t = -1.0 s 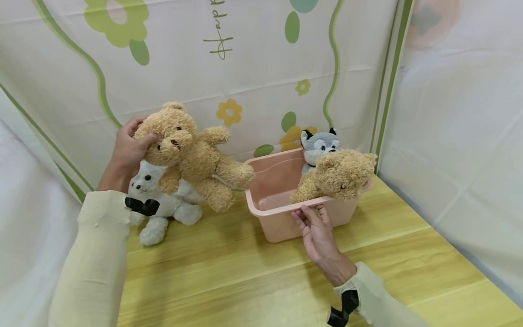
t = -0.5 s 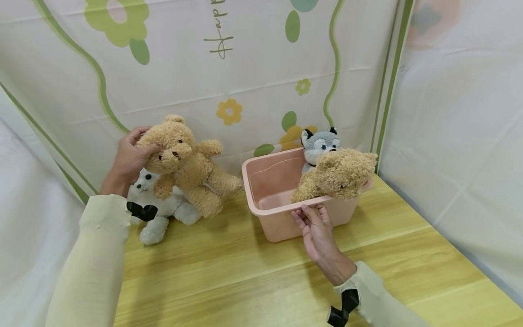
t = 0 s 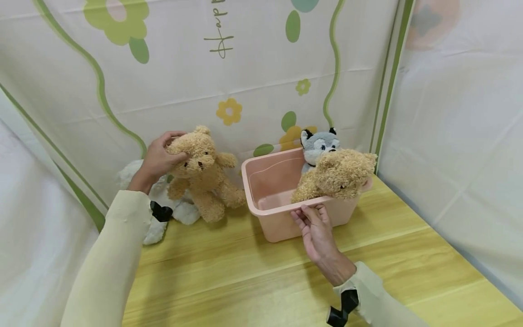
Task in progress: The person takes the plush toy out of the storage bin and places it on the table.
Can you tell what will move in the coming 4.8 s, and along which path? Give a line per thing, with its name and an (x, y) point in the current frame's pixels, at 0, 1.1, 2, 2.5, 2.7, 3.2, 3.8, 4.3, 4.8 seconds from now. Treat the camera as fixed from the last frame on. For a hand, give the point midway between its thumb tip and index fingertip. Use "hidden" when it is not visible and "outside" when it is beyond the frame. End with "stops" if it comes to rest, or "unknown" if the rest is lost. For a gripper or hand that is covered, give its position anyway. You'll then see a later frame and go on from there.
tan teddy bear: (204, 175) (212, 179) (213, 180) (213, 182) (213, 184) (216, 190) stops
left hand: (186, 144) (199, 154) (202, 156) (200, 156) (199, 156) (197, 165) (194, 171) (207, 179) (206, 178)

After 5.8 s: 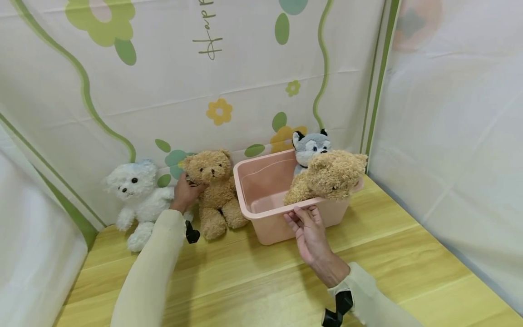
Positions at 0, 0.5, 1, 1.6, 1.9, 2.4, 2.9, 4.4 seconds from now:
tan teddy bear: (325, 180) (325, 180) (325, 180) (325, 180) (325, 180) (325, 180) (325, 180) (337, 178)
left hand: (196, 177) (191, 178) (189, 167) (227, 143) (257, 137) (301, 138) (327, 147) (345, 167)

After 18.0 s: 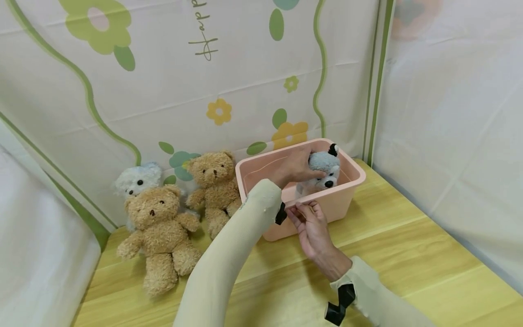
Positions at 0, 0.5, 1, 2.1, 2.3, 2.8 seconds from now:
gray and white plush husky: (320, 175) (318, 175) (315, 175) (297, 174) (292, 172) (279, 169)
left hand: (325, 163) (321, 164) (317, 164) (293, 161) (287, 157) (273, 149)

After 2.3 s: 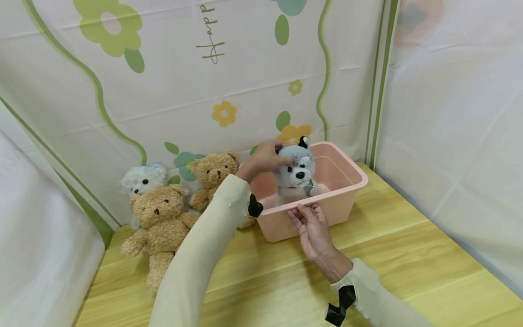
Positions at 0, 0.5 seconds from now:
gray and white plush husky: (295, 174) (282, 170)
left hand: (290, 160) (277, 151)

